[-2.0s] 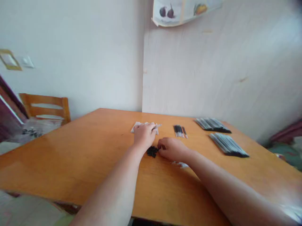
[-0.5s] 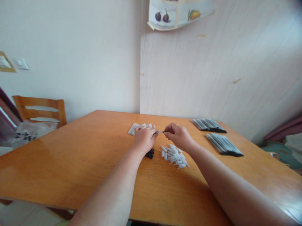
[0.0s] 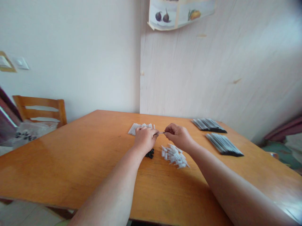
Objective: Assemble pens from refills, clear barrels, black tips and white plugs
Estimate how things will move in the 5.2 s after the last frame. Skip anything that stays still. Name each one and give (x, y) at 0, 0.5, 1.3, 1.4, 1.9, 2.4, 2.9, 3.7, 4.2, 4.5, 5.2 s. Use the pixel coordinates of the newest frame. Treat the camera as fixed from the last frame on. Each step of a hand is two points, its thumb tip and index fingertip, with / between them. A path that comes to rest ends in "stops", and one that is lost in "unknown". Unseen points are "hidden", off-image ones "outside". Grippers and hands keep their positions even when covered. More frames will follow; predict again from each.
clear pen barrel with refill: (155, 134) (156, 134) (157, 135) (157, 135) (158, 135) (156, 126) (153, 128) (154, 130) (155, 129) stops
black pen tip: (164, 132) (164, 133) (165, 133) (166, 133) (166, 133) (153, 117) hidden hidden hidden hidden hidden
left hand: (158, 135)/(160, 134) (159, 135)/(161, 135) (160, 136)/(162, 137) (160, 136)/(161, 137) (160, 136)/(161, 137) (161, 126)/(161, 126) (150, 120)/(149, 123) (150, 121)/(148, 124) (149, 122)/(147, 122) (149, 122)/(146, 122) (150, 121)/(148, 121)
right hand: (166, 134)/(166, 133) (166, 134)/(165, 133) (165, 131)/(169, 139) (166, 129)/(169, 139) (165, 130)/(169, 139) (157, 137)/(159, 138) (157, 139)/(160, 141) (158, 137)/(159, 143) (159, 134)/(161, 138) (159, 133)/(160, 137) (162, 135)/(161, 139)

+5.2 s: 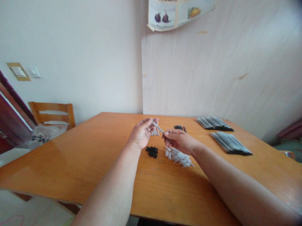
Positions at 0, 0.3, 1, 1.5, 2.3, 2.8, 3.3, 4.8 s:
clear pen barrel with refill: (159, 128) (160, 129) (161, 125) (159, 126) (161, 127) (165, 130) (166, 131) (171, 141)
black pen tip: hidden hidden (150, 115) (151, 116) (150, 119) (154, 120) (156, 121) (178, 135)
white pen plug: hidden hidden hidden (184, 145) (182, 136) (178, 140) (176, 138) hidden
left hand: (153, 121)/(151, 121) (153, 121)/(152, 121) (162, 124)/(162, 126) (162, 125)/(160, 126) (164, 126)/(162, 127) (167, 128)/(165, 129) (170, 129)/(167, 130) (173, 143)/(173, 140)
right hand: (165, 134)/(164, 139) (166, 134)/(165, 139) (168, 127)/(169, 133) (185, 147)/(185, 147) (181, 140)/(182, 141) (178, 142)/(178, 144) (179, 141)/(179, 143) (184, 133)/(184, 138)

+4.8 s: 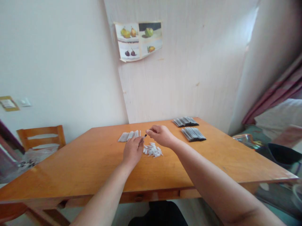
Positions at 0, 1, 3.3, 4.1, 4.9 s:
clear pen barrel with refill: (142, 140) (205, 129) (191, 131) hidden hidden
left hand: (144, 142)/(145, 140) (154, 141)/(153, 136) unknown
right hand: (148, 132)/(151, 136) (211, 133)/(211, 135) (194, 129)/(191, 128) (151, 138)/(149, 138) (145, 136)/(149, 136)

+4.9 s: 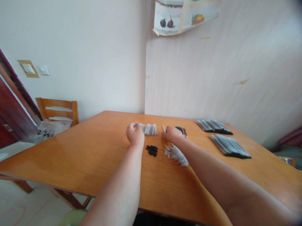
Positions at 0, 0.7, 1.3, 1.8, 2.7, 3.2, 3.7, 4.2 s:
clear pen barrel: (164, 129) (163, 129) (162, 131) (161, 131) (158, 129) (158, 130) (157, 128) (154, 127)
thin pen refill: (185, 132) (185, 132) (185, 132) (186, 133) (191, 133) (189, 134) (185, 130) (178, 125)
left hand: (137, 125)/(137, 123) (157, 129)/(157, 123) (164, 132)/(165, 131) (163, 132)/(164, 131) (160, 131)/(161, 130) (160, 131)/(161, 130) (160, 130)/(160, 128) (157, 128)/(157, 127)
right hand: (164, 133)/(167, 133) (171, 132)/(171, 133) (190, 129)/(189, 131) (188, 137)/(190, 138) (194, 137)/(196, 138) (194, 139)/(195, 138) unknown

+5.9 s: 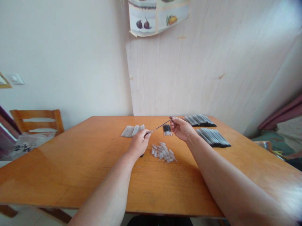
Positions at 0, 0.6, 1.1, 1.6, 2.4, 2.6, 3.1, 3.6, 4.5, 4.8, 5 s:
clear pen barrel: (147, 133) (147, 134) (147, 134) (148, 134) (138, 129) (137, 128) (136, 129) (135, 129) (143, 131) (146, 133) (148, 134)
thin pen refill: (163, 124) (160, 127) (158, 128) (152, 132) hidden hidden hidden hidden hidden hidden hidden
black pen tip: hidden hidden hidden hidden hidden hidden hidden (151, 149) (154, 130) stops
left hand: (150, 135)/(151, 134) (150, 135)/(152, 134) (151, 136)/(152, 134) (151, 135)/(153, 135) (141, 129)/(142, 128) (140, 128)/(141, 127) (139, 129)/(141, 129) (138, 129)/(139, 129) (145, 132)/(147, 131) (150, 134)/(152, 133) (151, 134)/(153, 134)
right hand: (172, 119)/(172, 118) (170, 121)/(169, 119) (167, 122)/(166, 121) (161, 127)/(159, 127) (150, 146)/(144, 145) (143, 154)/(136, 152) (153, 145)/(147, 147) (153, 150)/(152, 149) (156, 132)/(155, 130) stops

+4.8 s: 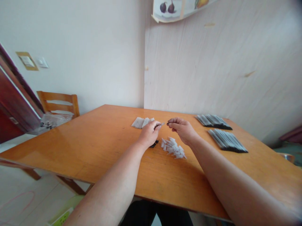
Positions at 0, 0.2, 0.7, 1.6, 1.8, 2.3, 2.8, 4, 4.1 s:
black pen tip: (168, 124) (167, 124) (167, 125) (166, 125) (166, 125) (166, 126) (168, 127) (153, 114) (154, 114)
left hand: (160, 127)/(162, 126) (162, 128)/(163, 127) (162, 128)/(163, 128) (162, 128)/(164, 129) (162, 128)/(164, 129) (164, 129)/(165, 129) (165, 130)/(167, 131) (156, 119)/(157, 120) (156, 118)/(156, 120)
right hand: (169, 125)/(170, 123) (169, 125)/(168, 123) (168, 126)/(167, 124) (168, 126)/(167, 124) (168, 126)/(167, 124) (168, 127)/(167, 127) (166, 124)/(171, 132) (159, 128)/(163, 130) (159, 130)/(162, 131)

